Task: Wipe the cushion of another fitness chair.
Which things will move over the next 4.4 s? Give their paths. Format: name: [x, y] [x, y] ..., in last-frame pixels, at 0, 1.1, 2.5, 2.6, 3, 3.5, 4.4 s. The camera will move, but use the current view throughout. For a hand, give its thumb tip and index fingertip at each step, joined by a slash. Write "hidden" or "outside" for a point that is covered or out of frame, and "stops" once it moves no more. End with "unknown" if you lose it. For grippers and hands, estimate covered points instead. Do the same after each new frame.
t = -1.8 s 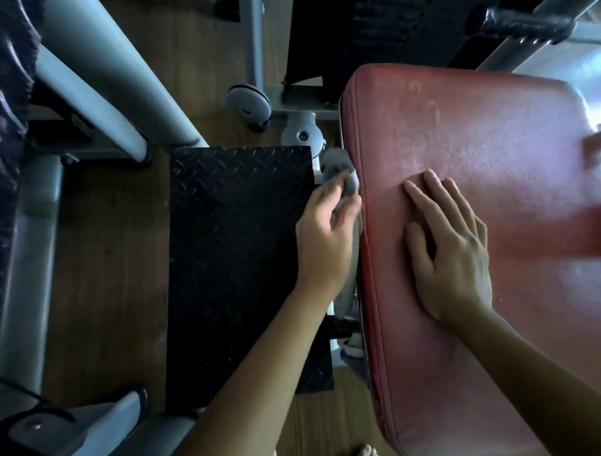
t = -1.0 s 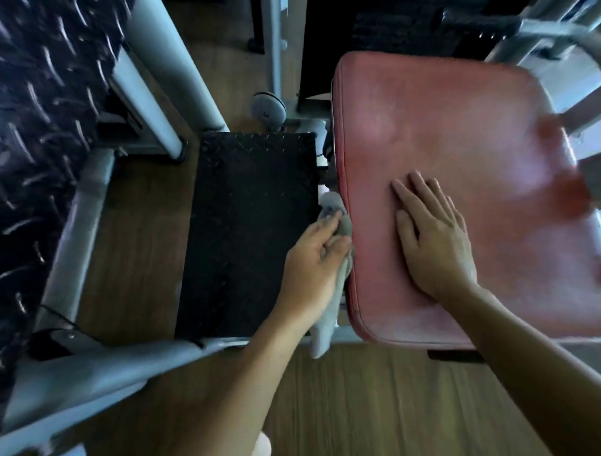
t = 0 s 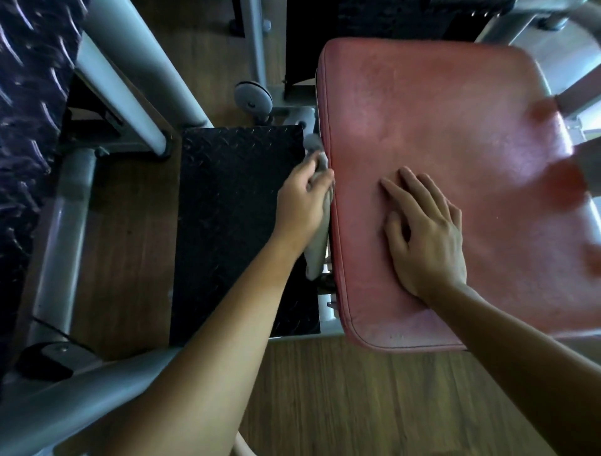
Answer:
grey cleaning cloth: [321, 207] [342, 312] [428, 276] [426, 282] [419, 300] [427, 324] [426, 398]
left hand: [333, 172]/[320, 155] [342, 274]/[331, 245] [428, 254]/[430, 216] [422, 240]/[432, 215] [383, 226]/[401, 209] [393, 233]/[397, 206] [404, 299]/[424, 287]
right hand: [396, 212]/[391, 178] [411, 269]/[402, 233] [485, 243]/[476, 218] [483, 246]/[470, 219] [416, 291]/[425, 256] [403, 310]/[415, 266] [448, 389]/[474, 375]

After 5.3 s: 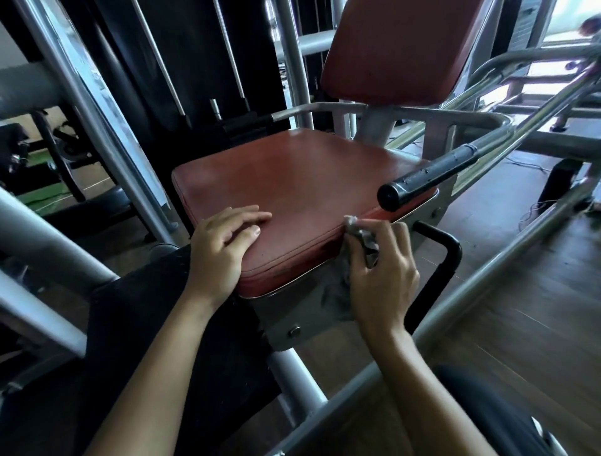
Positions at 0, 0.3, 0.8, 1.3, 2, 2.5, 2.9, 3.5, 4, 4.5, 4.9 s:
grey cleaning cloth: [343, 273] [342, 276] [312, 301] [339, 287] [311, 300] [305, 306] [298, 238] [300, 241] [308, 194] hidden hidden
left hand: [255, 225]/[271, 215] [256, 227]/[273, 216] [255, 230]/[273, 218] [252, 231]/[270, 218] [249, 231]/[270, 220] [246, 232]/[268, 222] [240, 233]/[249, 218] [243, 238]/[249, 223] [228, 206]/[240, 211] unknown
right hand: [349, 232]/[356, 228] [356, 231]/[358, 232] [316, 257]/[318, 249] [350, 236]/[352, 234] [318, 253]/[319, 252] [310, 256]/[313, 252] [254, 186]/[263, 183] [264, 219]/[261, 200] [273, 156]/[277, 166] unknown

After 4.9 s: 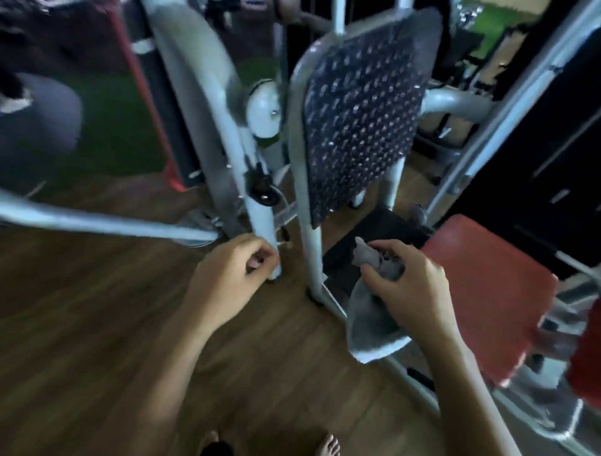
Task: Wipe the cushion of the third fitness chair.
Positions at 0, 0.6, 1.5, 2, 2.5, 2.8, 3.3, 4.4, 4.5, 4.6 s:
grey cleaning cloth: [372, 303] outside outside outside outside [28, 84] [148, 126] [179, 150] [179, 153] [174, 153]
left hand: [275, 259]/[277, 261] outside outside outside outside [28, 58]/[32, 62] [165, 114]/[171, 118] [178, 134]/[183, 130] [180, 135]/[185, 133] [181, 135]/[188, 136]
right hand: [365, 269]/[365, 247] outside outside outside outside [37, 71]/[46, 67] [156, 118]/[165, 118] [188, 143]/[193, 142] [189, 147]/[195, 147] [180, 149]/[187, 149]

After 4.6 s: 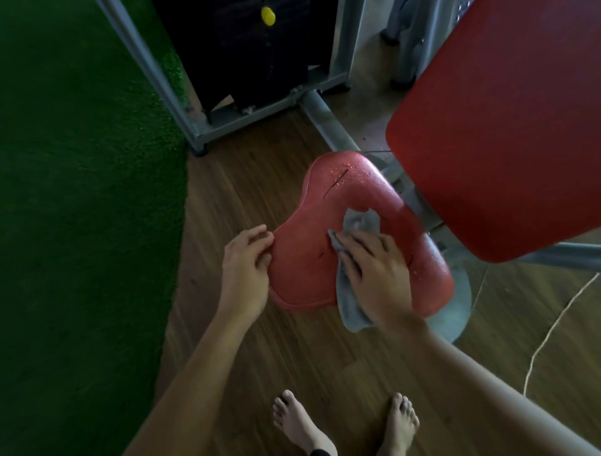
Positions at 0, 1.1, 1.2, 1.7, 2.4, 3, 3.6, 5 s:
grey cleaning cloth: [349, 273] [353, 269] [369, 267] [381, 281] [343, 197] [353, 220] [332, 192] [417, 277]
left hand: [266, 250]/[274, 229] [267, 225]/[274, 209] [264, 224]/[273, 207] [287, 220]/[279, 213] [276, 219]/[280, 214] [274, 222]/[277, 214] [273, 220]/[277, 214] [303, 228]/[303, 213]
right hand: [346, 250]/[342, 234] [344, 242]/[336, 233] [370, 235]/[364, 225] [367, 257]/[360, 244] [330, 166]/[333, 154] [335, 198]/[329, 190] [326, 161]/[321, 157] [412, 237]/[416, 237]

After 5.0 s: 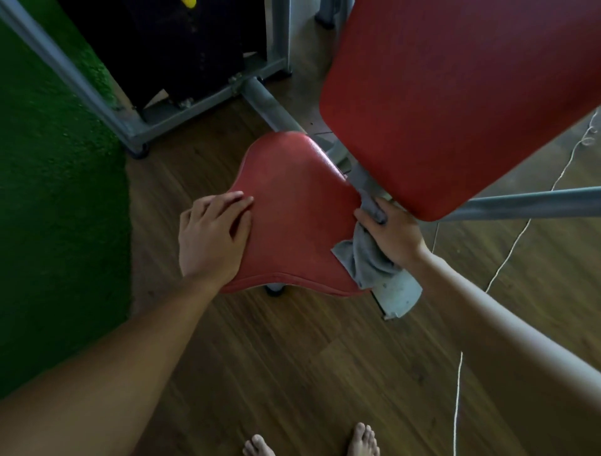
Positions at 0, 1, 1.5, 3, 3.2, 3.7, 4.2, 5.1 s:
grey cleaning cloth: [366, 246] [336, 220] [324, 211] [332, 279] [371, 301] [376, 314] [365, 304] [362, 298]
left hand: [246, 214]/[244, 199] [239, 213]/[243, 199] [238, 215]/[242, 200] [269, 250]/[270, 235] [284, 278]/[278, 235] [292, 260]/[281, 236] [282, 242]/[279, 231] [296, 234]/[285, 225]
right hand: [356, 208]/[361, 208] [329, 187]/[343, 168] [319, 173]/[334, 152] [308, 251]/[295, 238] [356, 268]/[349, 254] [391, 294]/[395, 289] [384, 283]/[385, 281] [370, 280]/[371, 281]

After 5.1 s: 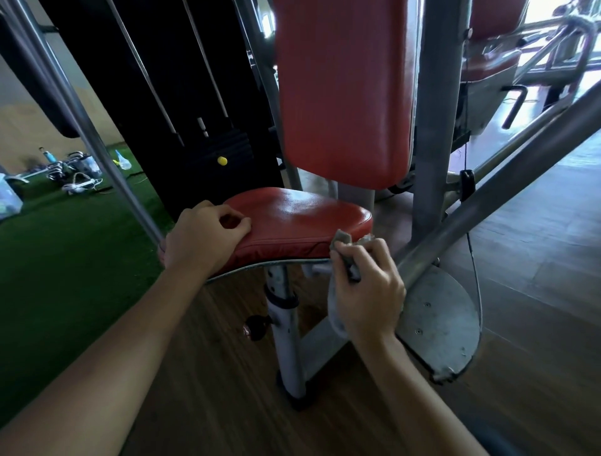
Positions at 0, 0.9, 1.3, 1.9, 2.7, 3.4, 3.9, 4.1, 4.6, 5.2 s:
grey cleaning cloth: [340, 280] [307, 281] [305, 283] [345, 281] [300, 267] [271, 276] [223, 313] [213, 303] [236, 296] [275, 243]
left hand: [250, 214]/[245, 217] [248, 213]/[242, 213] [248, 212]/[242, 214] [248, 213]/[242, 215] [226, 233]/[237, 225] [225, 231]/[231, 224] [220, 230]/[228, 223] [222, 231]/[227, 225] [224, 234]/[228, 225] [211, 221]/[224, 217]
right hand: [338, 249]/[342, 253] [316, 252]/[319, 249] [314, 250]/[317, 247] [361, 244]/[360, 240] [288, 241]/[289, 228] [264, 256]/[268, 258] [231, 268]/[233, 263] [214, 276]/[216, 275] [242, 264]/[245, 266] [245, 211]/[247, 203]

